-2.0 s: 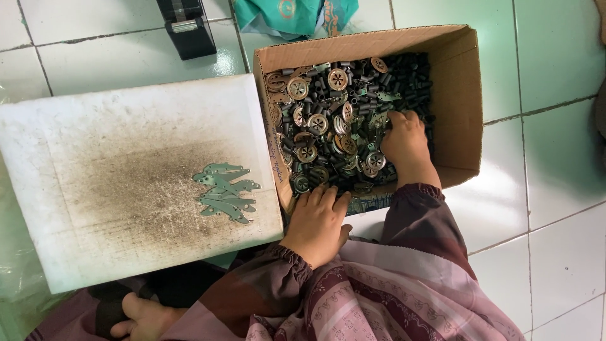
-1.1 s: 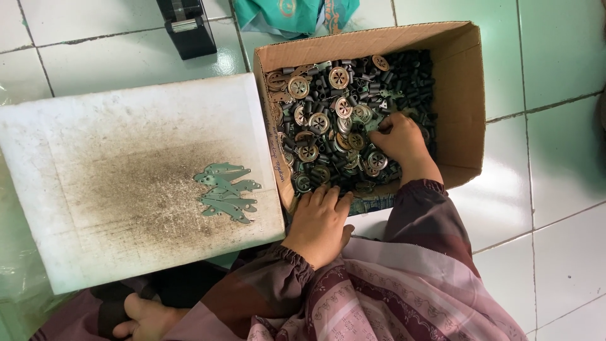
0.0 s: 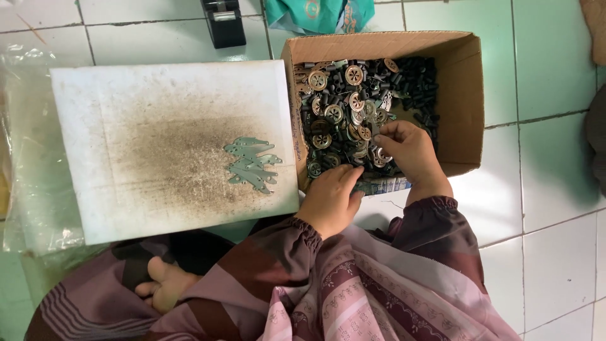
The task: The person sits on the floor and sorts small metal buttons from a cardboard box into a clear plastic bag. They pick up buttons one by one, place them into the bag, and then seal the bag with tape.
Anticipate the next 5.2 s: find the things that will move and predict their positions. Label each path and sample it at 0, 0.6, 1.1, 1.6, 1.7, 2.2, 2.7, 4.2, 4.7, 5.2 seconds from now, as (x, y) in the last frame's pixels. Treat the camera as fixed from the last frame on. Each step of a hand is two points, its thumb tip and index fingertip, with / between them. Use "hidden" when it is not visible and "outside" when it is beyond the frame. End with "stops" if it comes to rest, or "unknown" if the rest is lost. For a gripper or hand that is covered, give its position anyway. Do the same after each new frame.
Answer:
flat green-grey metal plate: (376, 132) (389, 153) (269, 173) (246, 176) (262, 183) (255, 185) stops
left hand: (360, 191)/(361, 169) (310, 226)/(320, 210) (231, 206)/(237, 188) (248, 216)/(247, 196) (269, 217)/(266, 201) (345, 181)/(348, 162) (361, 189)/(360, 163) (360, 181)/(360, 163) (360, 187)/(361, 167) (357, 195)/(352, 171)
right hand: (378, 139)/(380, 131) (397, 167)/(397, 156) (288, 183)/(272, 175) (263, 186)/(254, 183) (281, 187)/(268, 186) (391, 158)/(387, 148) (363, 156)/(366, 153) (403, 139)/(406, 127) (358, 143)/(354, 122) (402, 150)/(410, 135)

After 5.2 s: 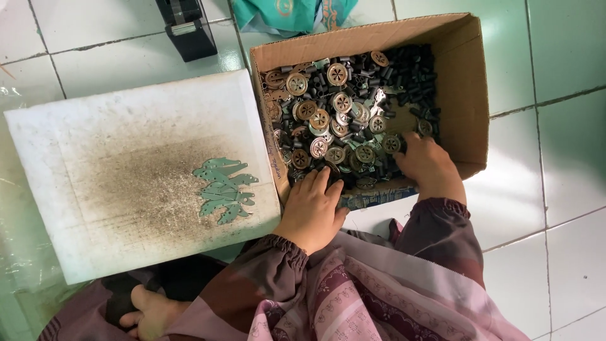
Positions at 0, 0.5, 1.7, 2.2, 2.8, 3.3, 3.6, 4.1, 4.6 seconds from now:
flat green-grey metal plate: hidden hidden hidden hidden (342, 124) (223, 210) (231, 220) hidden hidden
left hand: (344, 210)/(339, 183) (350, 209)/(338, 183) (343, 211)/(334, 179) (346, 211)/(335, 181) (360, 216)/(359, 184) (212, 253)/(199, 225) (240, 264)/(225, 240) (330, 254)/(327, 230) (344, 204)/(342, 181)
right hand: (396, 153)/(405, 134) (374, 156)/(376, 131) (367, 131)/(376, 116) (367, 136)/(370, 123) (359, 127)/(352, 121) (247, 208)/(236, 201) (267, 220)/(254, 211) (416, 182)/(415, 167) (377, 157)/(375, 141)

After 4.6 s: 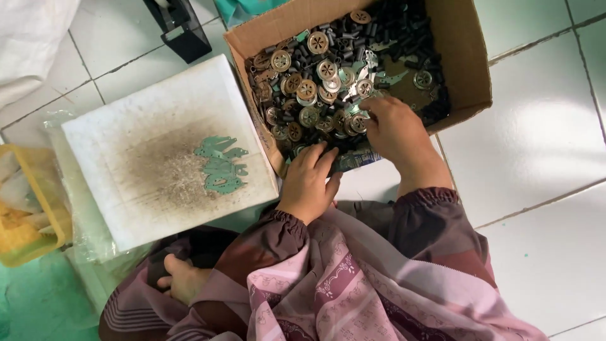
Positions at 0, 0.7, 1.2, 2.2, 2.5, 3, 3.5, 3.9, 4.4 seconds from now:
flat pointed metal plate: hidden (362, 109) (322, 118) (221, 177) (216, 160) (210, 156) (217, 161) stops
left hand: (340, 171)/(336, 149) (344, 175)/(334, 146) (325, 150)/(318, 125) (213, 211)/(204, 190) (218, 204)/(209, 182) (220, 199)/(204, 170) (220, 205)/(209, 180) (213, 284)/(206, 264) (45, 333)/(51, 305)
right hand: (368, 120)/(365, 105) (374, 124)/(375, 119) (334, 123)/(329, 116) (240, 169)/(241, 169) (228, 159)/(229, 156) (240, 153)/(222, 152) (244, 165)/(227, 165) (234, 234)/(221, 236) (112, 296)/(111, 291)

